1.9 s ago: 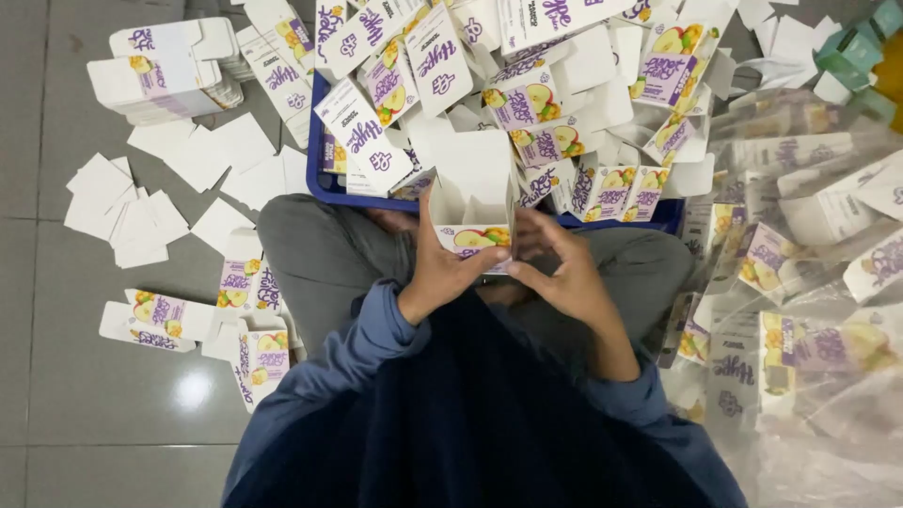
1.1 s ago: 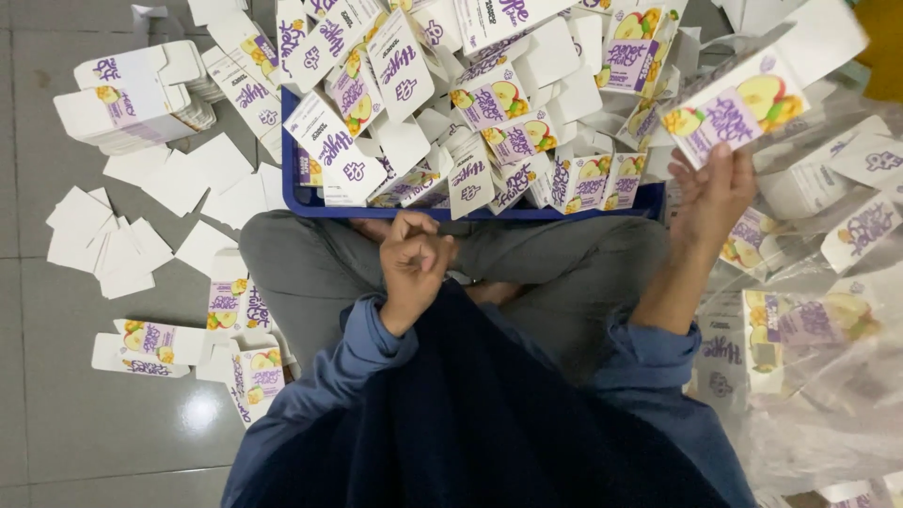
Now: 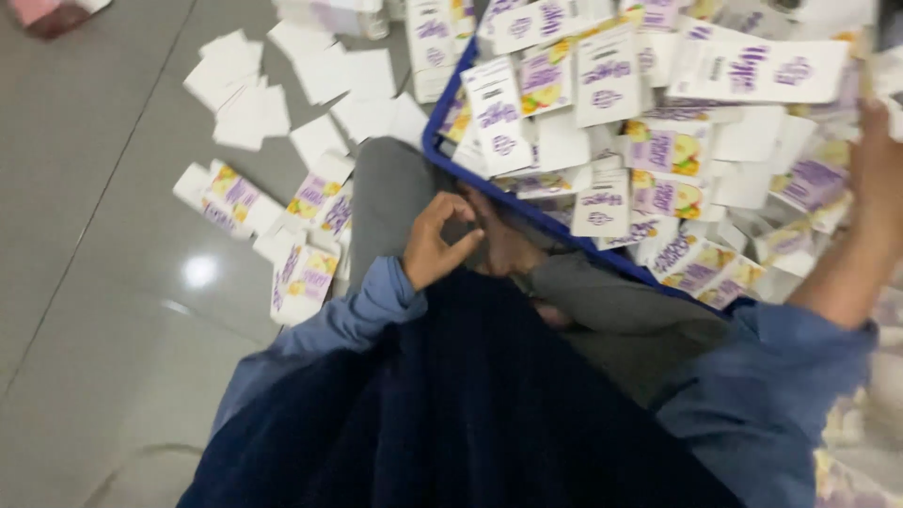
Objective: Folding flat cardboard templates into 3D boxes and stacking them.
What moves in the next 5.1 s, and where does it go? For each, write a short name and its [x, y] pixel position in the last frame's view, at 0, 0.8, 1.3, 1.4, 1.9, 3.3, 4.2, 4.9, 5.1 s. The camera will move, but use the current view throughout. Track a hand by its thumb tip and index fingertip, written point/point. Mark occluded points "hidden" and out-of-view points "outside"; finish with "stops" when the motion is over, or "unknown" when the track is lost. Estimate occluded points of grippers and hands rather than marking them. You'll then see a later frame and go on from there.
white and purple fruit-print box: [230, 202] [229, 152] [223, 100] [391, 135] [704, 231] [652, 278] [664, 271] [637, 270] [604, 260]
left hand: [476, 234]/[472, 216] [272, 159]/[209, 176] [290, 158]/[256, 130] [420, 193]/[395, 155] [597, 250]/[598, 161] [614, 293]/[616, 219] [596, 291]/[604, 177] [580, 294]/[606, 189] [573, 295]/[599, 193]
right hand: [771, 149]/[818, 110] [448, 242]/[458, 173] [730, 268]/[752, 249] [685, 268]/[708, 247] [641, 222]/[701, 173] [621, 243]/[633, 264] [646, 236]/[646, 218] [608, 259]/[629, 225] [602, 260]/[611, 234]

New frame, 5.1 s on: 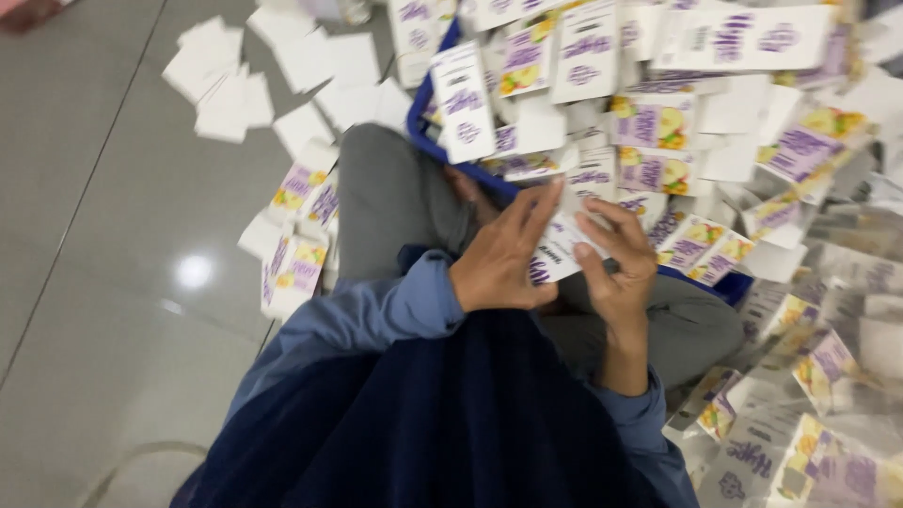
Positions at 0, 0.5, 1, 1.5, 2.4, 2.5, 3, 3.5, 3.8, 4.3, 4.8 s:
white and purple fruit-print box: [562, 243] [533, 243] [598, 253] [653, 238] [612, 191] [595, 197] [581, 171] [629, 179] [633, 183] [641, 192] [633, 196]
white cardboard insert: [261, 234] [261, 234] [263, 205] [265, 162] [627, 238] [661, 243] [679, 245] [692, 253] [667, 244] hidden hidden
left hand: [551, 282]/[560, 177] [529, 277]/[530, 185] [271, 235]/[246, 230] [276, 193]/[252, 167] [608, 235]/[608, 218] [593, 215]/[603, 206] [577, 152]/[592, 176] [620, 155]/[634, 189] [623, 172]/[628, 184] [627, 178]/[635, 195] [618, 168]/[627, 194]
right hand: [574, 243]/[579, 216] [544, 248]/[548, 216] [646, 245]/[662, 214] [707, 247]/[739, 216] [598, 236]/[657, 209] [622, 238]/[683, 216] [679, 261]/[688, 223] [675, 252]/[695, 233] [658, 219]/[662, 214] [644, 220]/[649, 231] [639, 225]/[634, 244]

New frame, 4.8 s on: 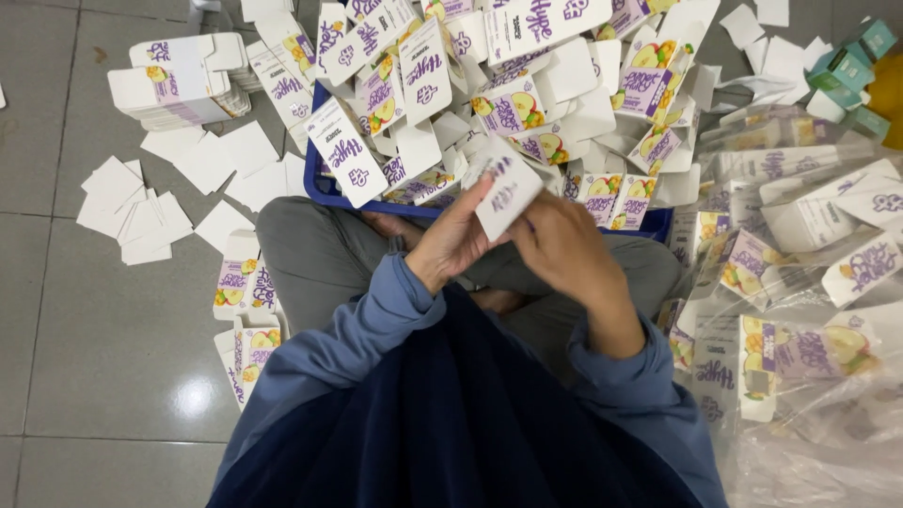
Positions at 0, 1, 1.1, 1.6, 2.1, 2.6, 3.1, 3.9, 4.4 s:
white and purple fruit-print box: [504, 186] outside outside hidden hidden hidden hidden hidden hidden
white and purple fruit-print box: [243, 281] [243, 281] [243, 281] [243, 281] [243, 281] [243, 281] [102, 339] [126, 279] [126, 279]
white and purple fruit-print box: [255, 356] [255, 356] [255, 356] [255, 356] [255, 356] [261, 348] [163, 347] [168, 336] [168, 336]
white and purple fruit-print box: hidden hidden hidden hidden hidden hidden [168, 383] [202, 364] [202, 364]
left hand: [484, 169]/[507, 187] [395, 303]/[365, 296] [392, 305]/[359, 299] [393, 291]/[368, 295] [289, 252]/[262, 235] [273, 353]/[219, 341] [161, 336]/[130, 342] [256, 312]/[244, 297] [253, 312]/[243, 304]
right hand: [510, 208]/[517, 225] outside outside outside [501, 193]/[498, 184] [473, 247]/[468, 238] [467, 260]/[460, 244] [461, 272]/[453, 261] [459, 275]/[452, 263]

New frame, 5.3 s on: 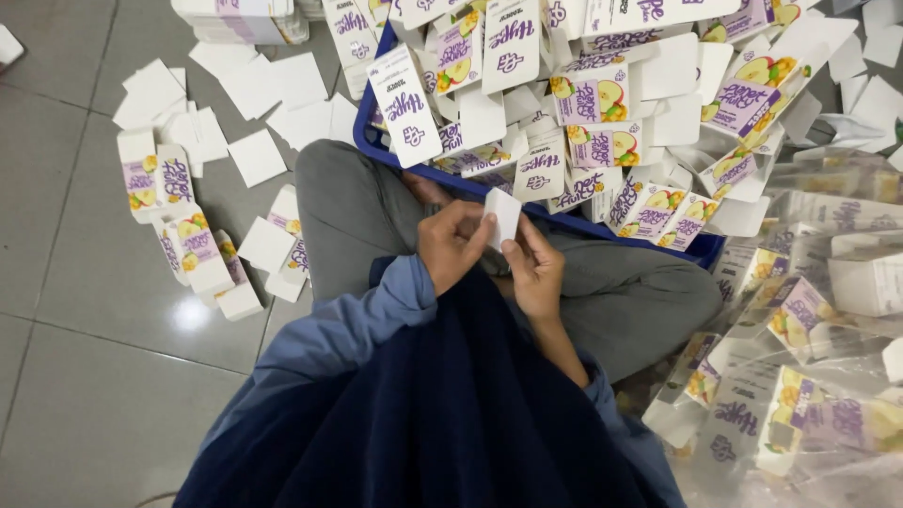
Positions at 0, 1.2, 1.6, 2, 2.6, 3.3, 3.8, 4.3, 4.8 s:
white and purple fruit-print box: [155, 176] [155, 176] [155, 176] [155, 176] [159, 167] [119, 147] [312, 124] [439, 178] [494, 231]
white and purple fruit-print box: [192, 247] [192, 247] [192, 247] [192, 247] [187, 231] [183, 214] [317, 219] stops
white cardboard insert: [502, 219] [521, 235] [579, 226] [565, 238] [538, 248] [519, 265] [515, 265] [499, 264] [540, 282]
white box with purple Hype logo: [404, 106] [401, 114] [409, 179] [406, 137] [393, 96] stops
left hand: [493, 221]/[484, 214] [389, 102]/[416, 77] [435, 190]/[387, 139] [421, 166]/[388, 106] [205, 175]/[143, 173] [161, 159]/[136, 154] [319, 161]/[318, 123] [449, 220]/[436, 154] [480, 259]/[483, 189]
right hand: [508, 240]/[514, 213] [523, 252]/[528, 225] [574, 238]/[587, 211] [565, 243]/[577, 221] [548, 260]/[562, 209] [528, 257]/[512, 232] [513, 242]/[494, 221] [470, 221]/[483, 175] [507, 242]/[512, 203]

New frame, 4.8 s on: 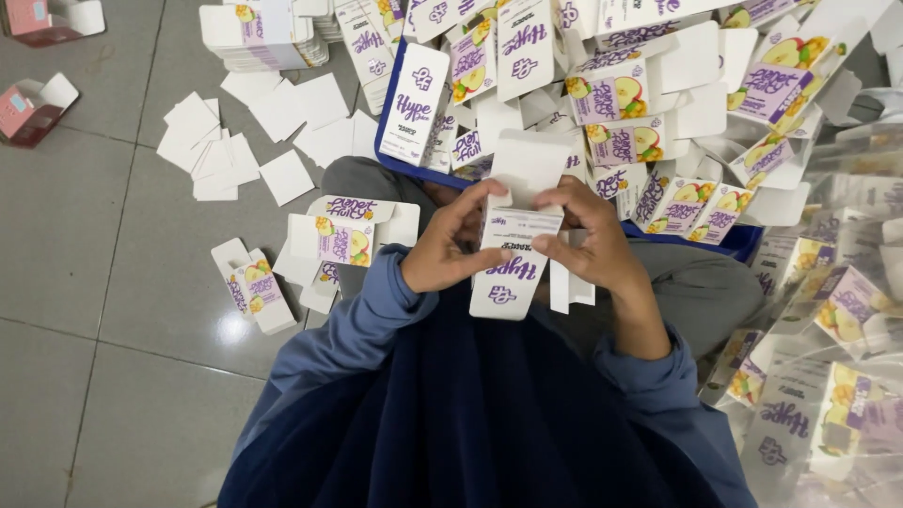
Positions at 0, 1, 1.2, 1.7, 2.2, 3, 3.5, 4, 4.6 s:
white and purple fruit-print box: [516, 233] [535, 229] [534, 230] [534, 232] [526, 231] [530, 246] [536, 246] [533, 252] [526, 246]
white cardboard insert: [570, 278] [576, 274] [573, 271] [556, 278] [554, 300] [581, 304] [576, 295] [576, 296] [563, 291]
left hand: [507, 259]/[504, 189] [539, 261]/[498, 152] [536, 262]/[506, 160] [537, 259]/[505, 159] [536, 261]/[487, 148] [538, 280]/[514, 164] [534, 280]/[535, 184] [531, 286]/[535, 185] [538, 270]/[520, 165]
right hand: [533, 240]/[536, 199] [560, 213]/[550, 193] [554, 206]/[551, 188] [554, 217]/[544, 201] [551, 240]/[544, 216] [559, 247]/[556, 228] [563, 226]/[544, 208] [571, 226]/[546, 207] [552, 229]/[555, 202]

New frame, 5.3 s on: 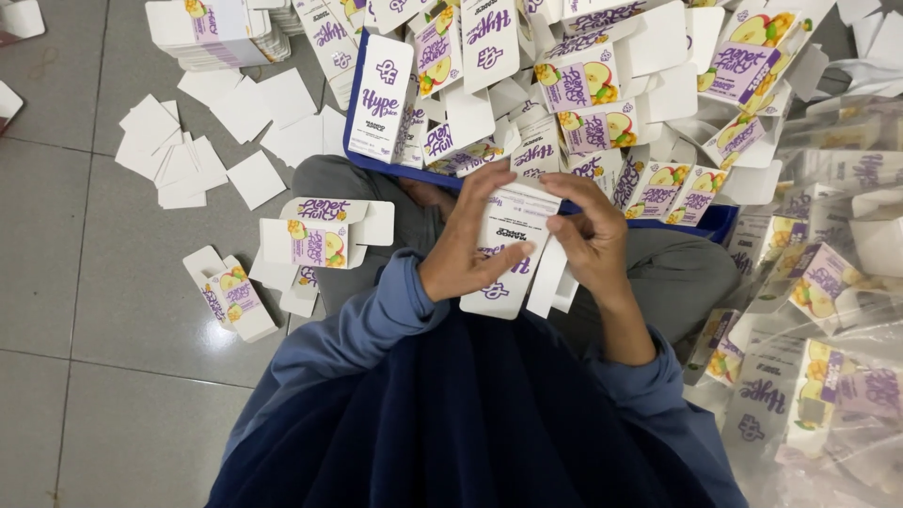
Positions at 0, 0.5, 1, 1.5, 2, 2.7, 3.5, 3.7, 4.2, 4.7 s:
white and purple fruit-print box: [509, 243] [510, 238] [500, 231] [453, 167] [470, 164] [480, 167] [475, 165] [472, 161] [465, 164] [484, 230]
white cardboard insert: [552, 279] [551, 286] [577, 271] [492, 320] [526, 301] hidden hidden hidden hidden hidden
left hand: [530, 244]/[513, 172] [527, 230]/[501, 178] [496, 198]/[468, 161] [432, 143]/[464, 152] [440, 138]/[469, 149] [454, 150]/[475, 162] [449, 149]/[471, 161] [447, 147]/[467, 155] [437, 151]/[455, 149] [193, 227]/[161, 234]
right hand: [550, 214]/[547, 180] [540, 216]/[543, 180] [580, 188]/[588, 152] [476, 280]/[488, 277] [535, 315]/[530, 287] [499, 195]/[495, 191] [479, 169]/[484, 183] [488, 161]/[496, 180] [465, 200]/[478, 191] [475, 248]/[491, 247]

